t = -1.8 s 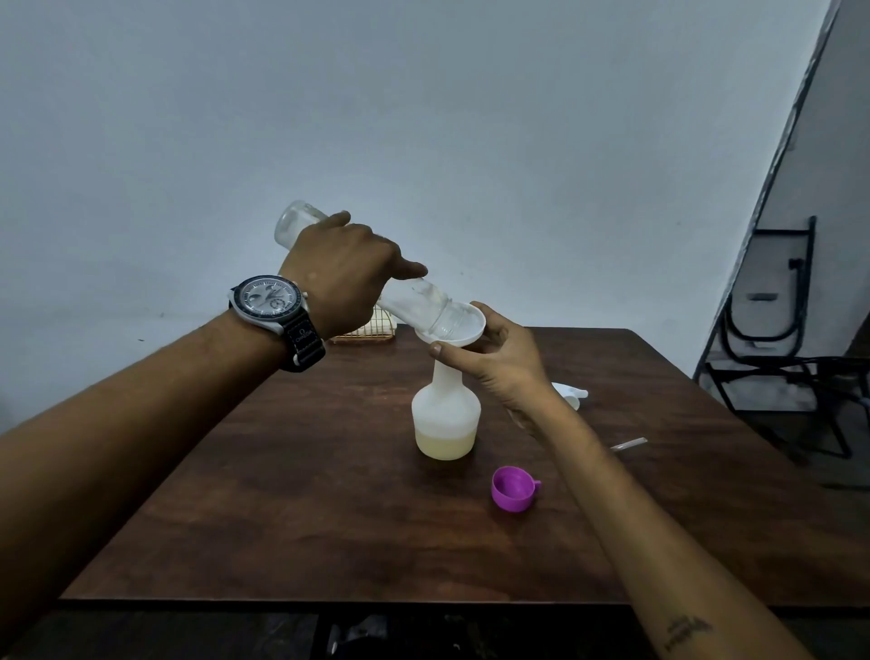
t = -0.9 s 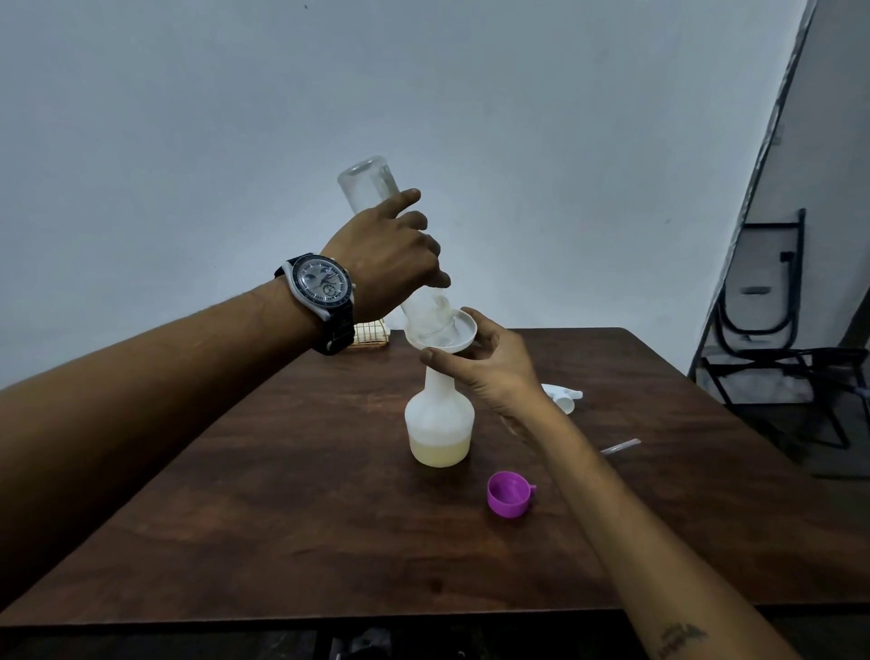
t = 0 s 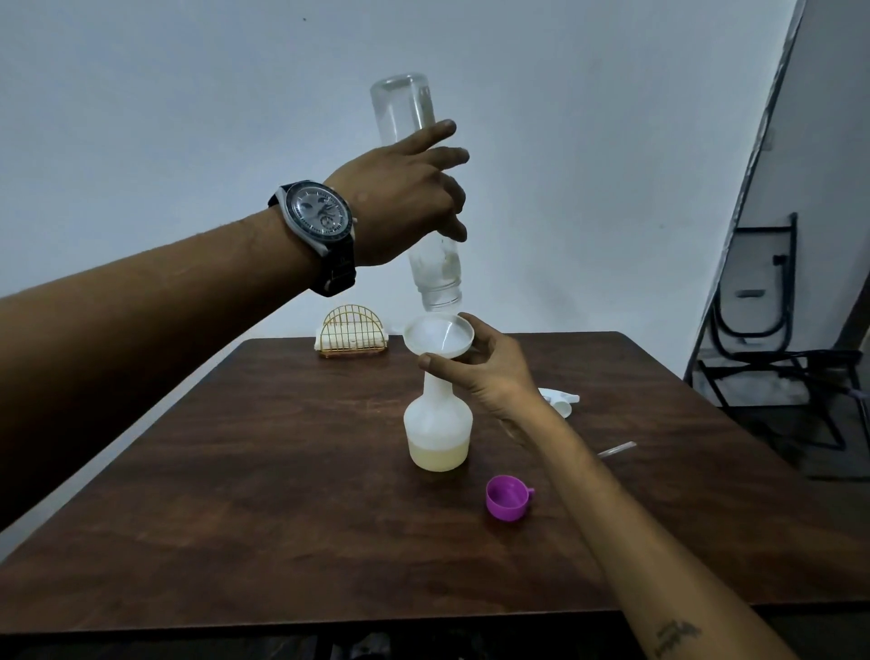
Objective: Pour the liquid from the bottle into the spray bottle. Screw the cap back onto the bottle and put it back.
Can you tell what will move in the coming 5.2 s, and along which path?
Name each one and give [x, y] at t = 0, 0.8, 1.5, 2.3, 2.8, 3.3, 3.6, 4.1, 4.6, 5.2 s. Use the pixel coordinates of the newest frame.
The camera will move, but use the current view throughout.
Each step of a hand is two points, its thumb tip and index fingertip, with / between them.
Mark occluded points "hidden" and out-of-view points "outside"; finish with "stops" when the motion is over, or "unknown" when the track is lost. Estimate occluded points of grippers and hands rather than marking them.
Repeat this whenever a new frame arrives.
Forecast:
clear plastic bottle: [420, 193] [372, 295] [352, 347] [342, 424] [378, 454] [376, 460] [381, 464] stops
purple bottle cap: [507, 497] [507, 497] [507, 497] [492, 488] [423, 364] [419, 387] [416, 392] [423, 407] [418, 405] [408, 411]
white plastic funnel: [439, 337] [442, 337] [433, 335] [412, 339] stops
left hand: [431, 201]/[465, 224] [378, 306]/[429, 269] [384, 366]/[363, 297] [368, 434]/[336, 382] [397, 480]/[377, 413] [401, 479]/[388, 403] [404, 487]/[393, 413] [398, 494]/[395, 418] [400, 493]/[391, 416] [401, 493]/[387, 414]
right hand: [423, 364]/[446, 338] [425, 360]/[443, 334] [429, 365]/[479, 313] [481, 510]/[477, 469] [427, 407]/[430, 327] [444, 413]/[413, 355] [417, 417]/[425, 365] [442, 443]/[416, 383] [431, 426]/[416, 376] [409, 384]/[420, 357]

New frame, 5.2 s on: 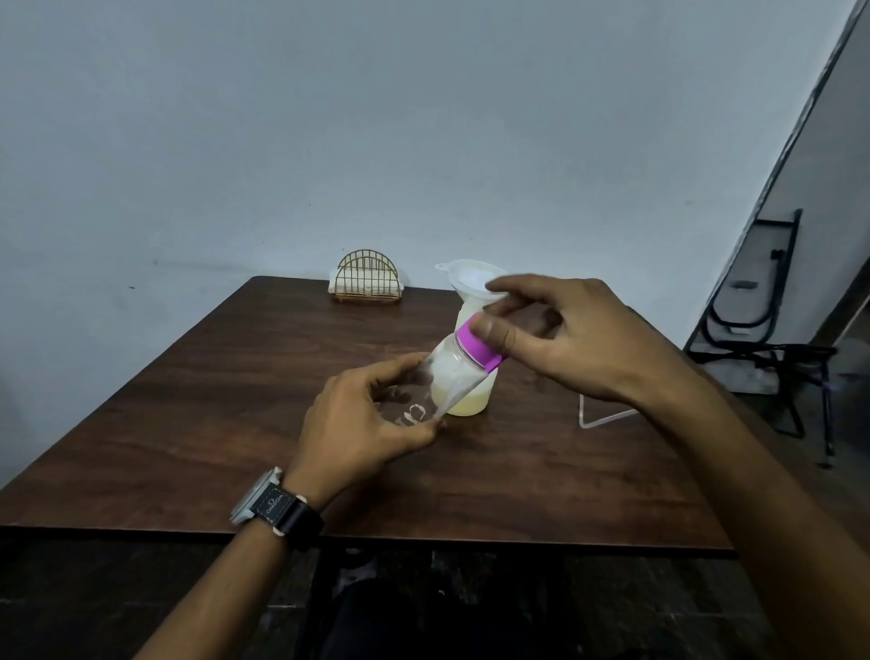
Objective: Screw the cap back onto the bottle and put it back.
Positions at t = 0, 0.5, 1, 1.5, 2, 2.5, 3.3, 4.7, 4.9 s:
clear plastic bottle: [421, 404] [420, 403] [427, 405] [435, 405] [452, 408] [488, 404] [591, 263] [521, 258] [522, 258]
purple bottle cap: [481, 344] [478, 336] [486, 343] [494, 327] [498, 320] [508, 294] [624, 191] [532, 218] [532, 217]
left hand: [446, 428]/[433, 353] [445, 425]/[432, 353] [450, 425]/[438, 351] [458, 428]/[445, 357] [474, 428]/[453, 352] [498, 418]/[485, 356] [419, 336]/[407, 306] [422, 343]/[411, 310] [421, 343]/[410, 313]
right hand: [480, 319]/[477, 298] [474, 346]/[459, 302] [477, 304]/[470, 297] [465, 330]/[465, 300] [488, 331]/[480, 289] [477, 348]/[486, 266] [589, 224]/[627, 169] [520, 238]/[546, 209] [521, 239]/[541, 209]

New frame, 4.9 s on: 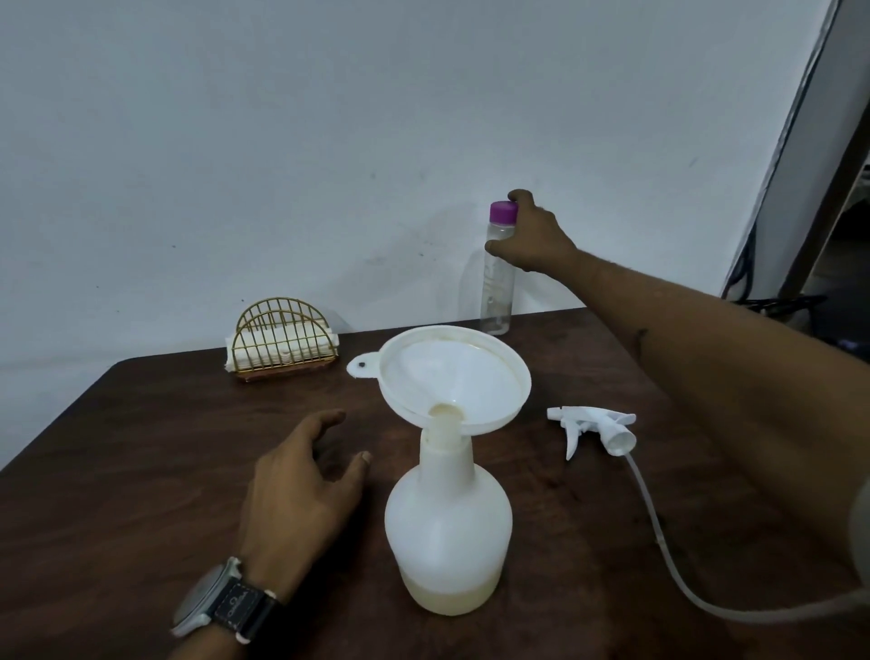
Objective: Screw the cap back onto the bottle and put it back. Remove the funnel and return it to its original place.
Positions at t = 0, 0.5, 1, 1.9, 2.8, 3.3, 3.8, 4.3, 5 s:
white plastic funnel: [453, 381] [453, 381] [453, 381] [451, 397] [481, 383] [515, 379] [539, 441] [610, 346] [613, 304]
left hand: [370, 456]/[344, 403] [369, 458]/[343, 410] [367, 468]/[343, 418] [511, 584]/[406, 466] [502, 584]/[401, 470] [503, 581]/[395, 461] [508, 593]/[404, 473] [506, 594]/[407, 474] [493, 547]/[421, 428]
right hand: [492, 246]/[511, 199] [499, 250]/[506, 194] [496, 203]/[563, 161] [411, 448]/[433, 313] [436, 384]/[500, 250] [461, 343]/[527, 243] [498, 394]/[492, 255] [589, 323]/[562, 268] [578, 316]/[626, 297]

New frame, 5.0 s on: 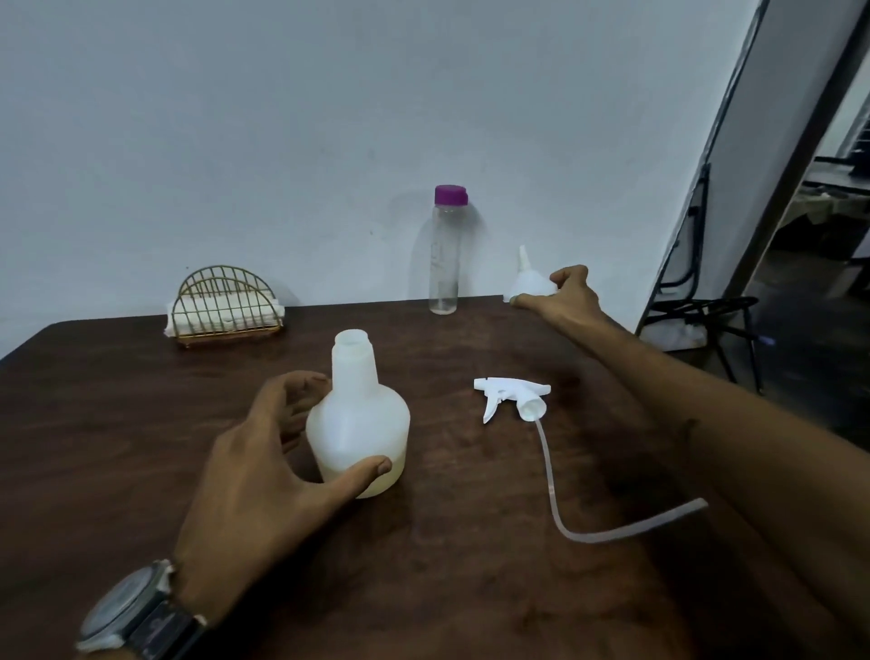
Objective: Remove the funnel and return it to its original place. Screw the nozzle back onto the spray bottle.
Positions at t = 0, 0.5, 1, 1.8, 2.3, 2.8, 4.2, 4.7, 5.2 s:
white plastic funnel: [529, 282] [496, 299] [499, 310] stops
white spray nozzle with tube: [513, 393] [513, 393] [513, 393] [521, 426] [562, 232] outside [615, 30] [571, 52] [292, 300]
left hand: [390, 483]/[333, 379] [390, 476]/[347, 376] [394, 461]/[342, 371] [384, 537]/[311, 415] [375, 548]/[300, 434] [377, 551]/[299, 439] [379, 547]/[298, 432] [379, 548]/[297, 437] [376, 547]/[295, 430]
right hand: [509, 296]/[554, 281] [484, 310]/[524, 299] [489, 314]/[537, 300] [512, 431]/[549, 429] [550, 264]/[567, 240] outside [574, 79]/[637, 38] [542, 122]/[540, 46] [294, 335]/[295, 290]

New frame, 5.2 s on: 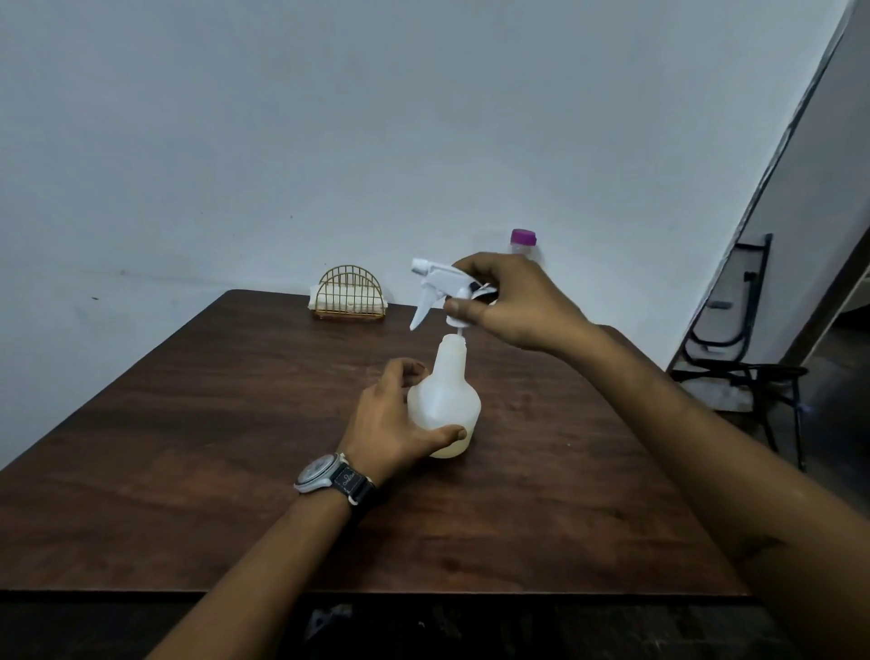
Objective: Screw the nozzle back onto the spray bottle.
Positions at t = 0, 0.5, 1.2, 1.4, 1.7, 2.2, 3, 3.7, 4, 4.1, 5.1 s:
white spray nozzle with tube: [446, 286] [443, 310] [452, 305] [452, 305] [452, 305] [454, 306] [451, 307] [451, 306] [457, 308] stops
right hand: [447, 303]/[446, 282] [445, 334]/[438, 313] [429, 345]/[474, 274] [436, 346]/[475, 286] [444, 341]/[482, 287] [443, 345]/[483, 289] [443, 341]/[476, 289] [441, 345]/[466, 288] [435, 348]/[469, 295] [425, 348]/[468, 299] [427, 345]/[465, 299]

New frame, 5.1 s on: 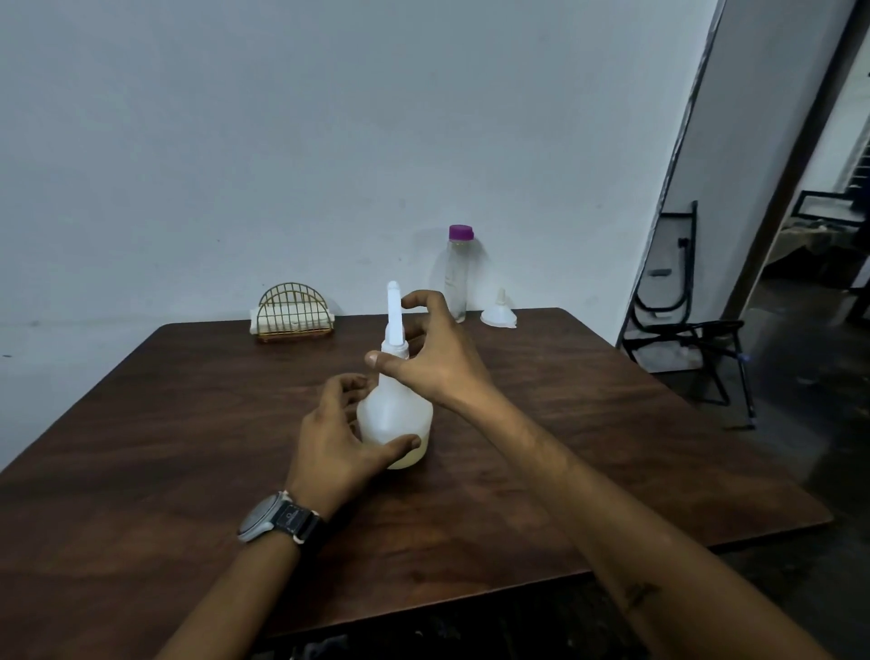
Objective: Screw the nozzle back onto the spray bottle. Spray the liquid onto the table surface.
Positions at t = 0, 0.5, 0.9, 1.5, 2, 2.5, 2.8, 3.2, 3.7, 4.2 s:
white spray nozzle with tube: [394, 317] [396, 316] [391, 316] [394, 319] [446, 331] [531, 308] [515, 349] [506, 357] [504, 359] [499, 367]
translucent white spray bottle: [396, 415] [396, 415] [396, 415] [394, 417] [431, 438] [627, 400] [616, 435] [607, 442] [603, 450] [599, 463]
left hand: [418, 443]/[365, 378] [419, 443]/[365, 379] [425, 448]/[374, 357] [437, 442]/[376, 374] [469, 474]/[399, 374] [365, 415]/[340, 381] [356, 428]/[332, 402] [348, 424]/[324, 394] [351, 423]/[325, 391] [357, 431]/[336, 402]
right hand: [365, 357]/[399, 303] [363, 353]/[403, 299] [387, 364]/[398, 302] [384, 358]/[405, 310] [404, 347]/[411, 352] [515, 328]/[520, 359] [507, 373]/[519, 394] [499, 384]/[506, 399] [496, 387]/[503, 400] [472, 392]/[506, 408]

